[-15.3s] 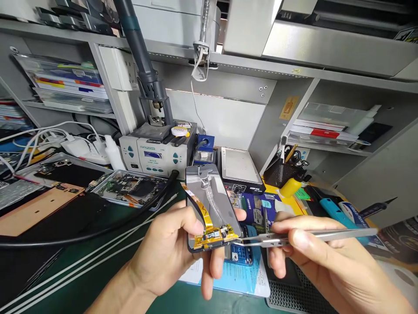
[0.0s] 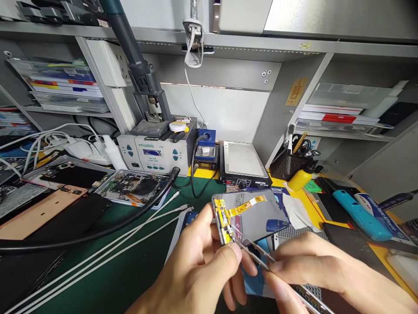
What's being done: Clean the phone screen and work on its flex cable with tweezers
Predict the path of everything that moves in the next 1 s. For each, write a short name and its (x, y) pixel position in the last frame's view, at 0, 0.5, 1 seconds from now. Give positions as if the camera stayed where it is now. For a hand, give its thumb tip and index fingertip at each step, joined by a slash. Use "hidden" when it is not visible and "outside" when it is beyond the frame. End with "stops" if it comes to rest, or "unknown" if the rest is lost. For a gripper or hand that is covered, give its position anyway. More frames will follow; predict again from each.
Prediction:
phone screen with yellow flex cable: (251, 217) (250, 209) (247, 196)
left hand: (247, 238)/(249, 231) (238, 229)/(244, 220) (235, 228)/(237, 205)

